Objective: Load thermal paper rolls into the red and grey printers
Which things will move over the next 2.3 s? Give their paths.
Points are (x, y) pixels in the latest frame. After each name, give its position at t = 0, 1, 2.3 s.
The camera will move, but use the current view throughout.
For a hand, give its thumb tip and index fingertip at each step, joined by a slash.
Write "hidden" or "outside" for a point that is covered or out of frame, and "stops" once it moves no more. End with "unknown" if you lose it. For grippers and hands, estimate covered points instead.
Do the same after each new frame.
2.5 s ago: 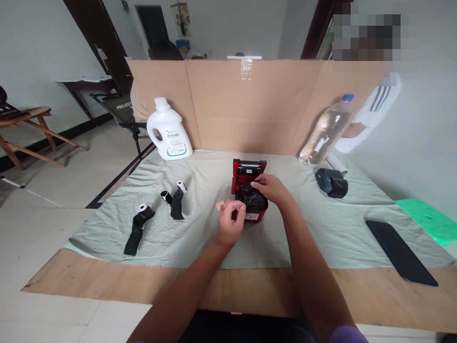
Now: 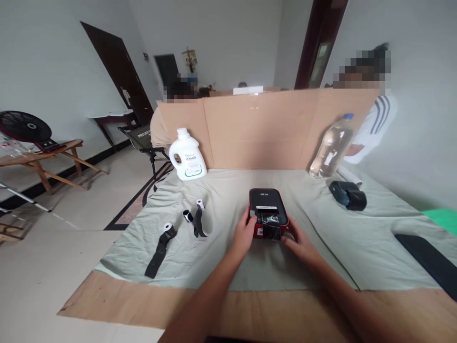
red and black printer: (268, 213) (191, 183) (199, 182)
small dark grey printer: (348, 195) (348, 195) (319, 193)
left hand: (253, 215)/(253, 205) (185, 178)/(185, 182) (291, 284)/(296, 262)
right hand: (279, 231)/(279, 212) (198, 191)/(199, 184) (312, 196)/(333, 194)

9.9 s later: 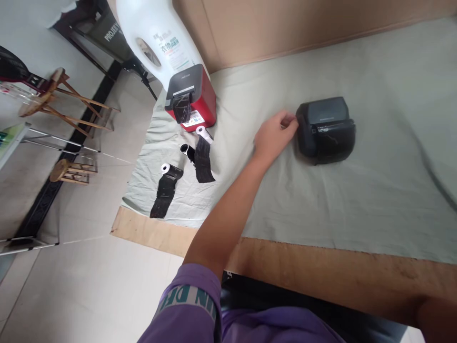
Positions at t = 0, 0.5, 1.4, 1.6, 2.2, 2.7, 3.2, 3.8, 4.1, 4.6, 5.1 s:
thin roll with black paper strip: hidden hidden hidden hidden hidden hidden hidden (331, 127) (329, 126) (321, 62) (158, 164)
left hand: (294, 121)/(296, 125) (294, 121)/(295, 125) (298, 126)/(300, 133) (302, 126)/(303, 134) (310, 123)/(302, 133) (312, 136)/(304, 116) (312, 137)/(302, 116) (314, 137)/(302, 116) (316, 137)/(302, 116) stops

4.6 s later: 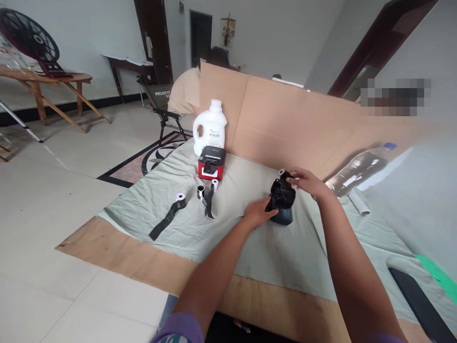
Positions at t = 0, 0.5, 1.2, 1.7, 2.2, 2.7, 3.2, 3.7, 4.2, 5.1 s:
thick white roll with black paper strip: (177, 204) (177, 204) (172, 199) (161, 207) (265, 197) (284, 193) (282, 195) (284, 203) (282, 206) hidden
thin roll with black paper strip: (283, 184) (193, 192) stops
left hand: (278, 211)/(273, 199) (278, 212)/(271, 199) (279, 211)/(271, 199) (278, 211)/(273, 202) (274, 212)/(271, 205) (275, 211)/(272, 199) (274, 211)/(271, 199) (274, 211)/(271, 198) (280, 217)/(286, 215) (276, 219)/(284, 216)
right hand: (284, 181)/(283, 176) (194, 191)/(188, 185) (188, 190)/(188, 188) (167, 200)/(159, 199) (268, 203)/(267, 187) (283, 200)/(281, 194) (280, 203)/(281, 198) (292, 214)/(286, 208) (291, 187)/(287, 181) (279, 203)/(280, 195)

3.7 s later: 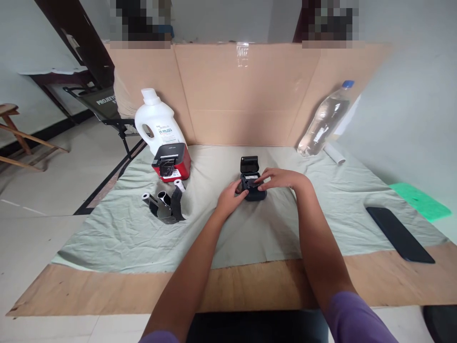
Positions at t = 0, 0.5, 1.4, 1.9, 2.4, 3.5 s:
left hand: (246, 191)/(242, 178) (253, 196)/(258, 191) (250, 199)/(257, 193) (250, 197)/(258, 191) (242, 191)/(246, 181) (241, 191)/(245, 178)
right hand: (260, 190)/(256, 185) (257, 161)/(254, 156) (250, 181)/(252, 172) (254, 180)/(252, 171) (257, 181)/(253, 176) (253, 179)/(254, 170)

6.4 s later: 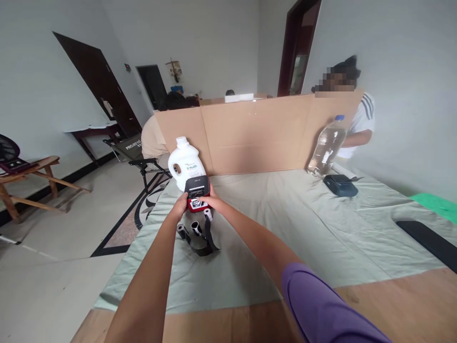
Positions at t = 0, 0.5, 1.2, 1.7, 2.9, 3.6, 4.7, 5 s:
red and black printer: (198, 193) (237, 188) (277, 200) (276, 204) stops
left hand: (188, 191)/(192, 192) (230, 191)/(222, 182) (279, 216)/(257, 195) (282, 221)/(261, 198) (262, 217)/(263, 209) (262, 220)/(263, 203) stops
right hand: (196, 199)/(201, 183) (245, 187)/(244, 175) (292, 198)/(287, 190) (295, 202)/(289, 194) (290, 206)/(289, 194) (291, 206)/(289, 193) (293, 203)/(285, 194) (279, 194)/(272, 195)

